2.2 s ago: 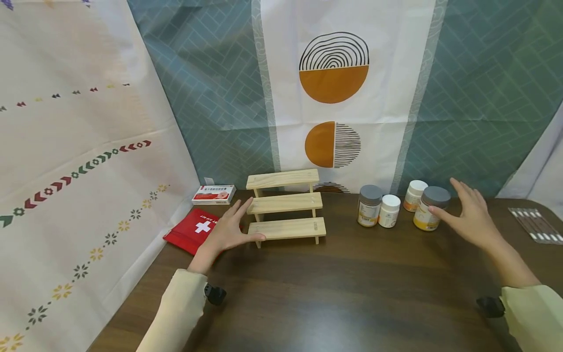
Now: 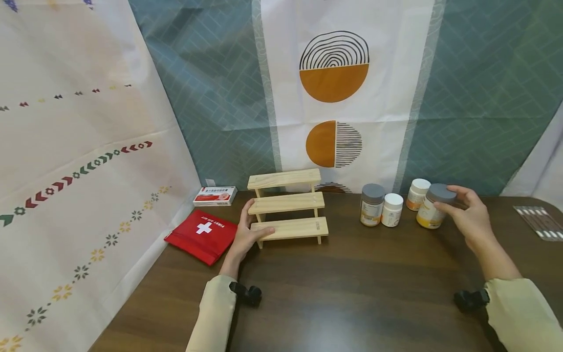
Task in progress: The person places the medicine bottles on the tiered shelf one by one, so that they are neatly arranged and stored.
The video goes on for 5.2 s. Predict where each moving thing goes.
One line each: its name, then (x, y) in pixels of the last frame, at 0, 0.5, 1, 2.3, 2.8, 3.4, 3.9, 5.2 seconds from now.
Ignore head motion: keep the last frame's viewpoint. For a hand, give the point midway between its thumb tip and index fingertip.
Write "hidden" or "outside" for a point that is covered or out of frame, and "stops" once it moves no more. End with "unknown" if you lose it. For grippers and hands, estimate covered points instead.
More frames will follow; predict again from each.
gray-capped bottle with yellow label: (435, 206) (438, 201) (441, 188) (373, 163) (326, 164) (290, 156) (267, 162) (265, 163)
right hand: (436, 192) (444, 189) (450, 175) (381, 147) (327, 147) (287, 141) (262, 146) (268, 153)

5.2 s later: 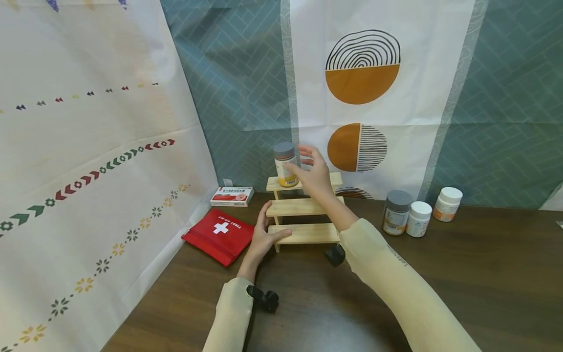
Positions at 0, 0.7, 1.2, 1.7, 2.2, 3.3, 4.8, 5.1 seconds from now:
right hand: (291, 154) (318, 165) (358, 164) (403, 159) (444, 154) (465, 173) (446, 179) (454, 180)

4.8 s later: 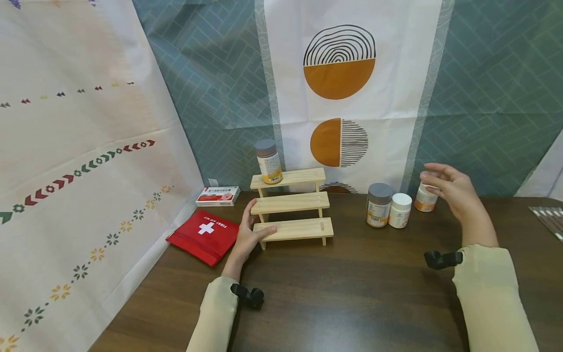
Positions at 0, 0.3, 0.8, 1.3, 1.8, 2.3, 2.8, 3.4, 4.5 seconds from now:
small white bottle with orange label: (427, 197) (427, 197) (427, 197) (427, 194) (427, 195) (427, 195) (430, 195) (431, 186) (411, 164)
right hand: (423, 171) (431, 171) (432, 173) (427, 180) (427, 181) (428, 181) (433, 181) (434, 170) (415, 149)

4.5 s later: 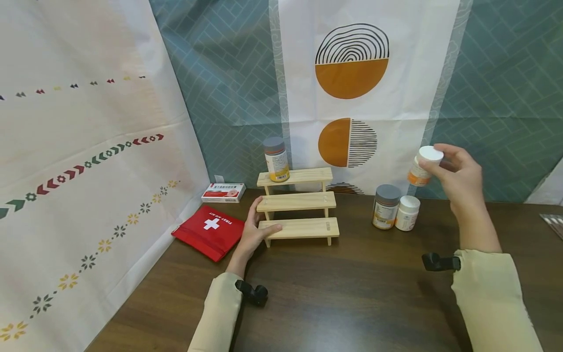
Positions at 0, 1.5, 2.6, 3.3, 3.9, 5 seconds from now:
small white bottle with orange label: (424, 166) (347, 149) (312, 162) stops
right hand: (426, 151) (346, 137) (307, 151) (310, 147) (329, 154) (390, 159)

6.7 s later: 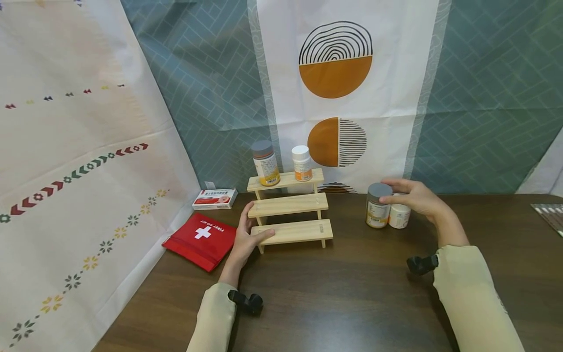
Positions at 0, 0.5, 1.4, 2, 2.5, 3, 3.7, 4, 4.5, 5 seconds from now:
gray-capped bottle with pale orange label: (378, 205) (378, 206) (380, 190) (376, 178) (363, 182) (335, 184) (305, 183) (287, 186) (270, 190) (267, 189)
right hand: (379, 189) (378, 191) (380, 176) (382, 163) (366, 165) (338, 167) (304, 169) (286, 170) (266, 174) (262, 174)

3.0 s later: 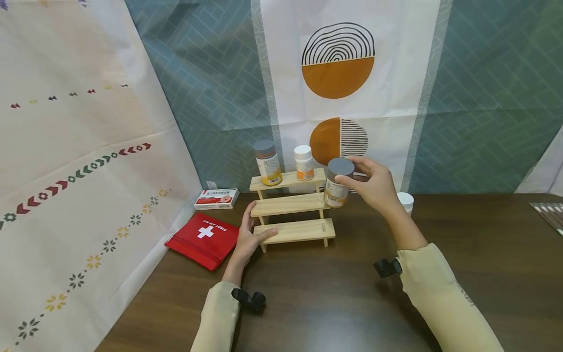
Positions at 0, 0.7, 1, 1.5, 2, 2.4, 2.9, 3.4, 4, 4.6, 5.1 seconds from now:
gray-capped bottle with pale orange label: (338, 183) (308, 183) (291, 185) (273, 189) stops
right hand: (340, 167) (307, 169) (289, 169) (269, 174) (264, 174) (265, 176) (278, 185) (294, 193) (345, 189) (378, 182) (395, 186)

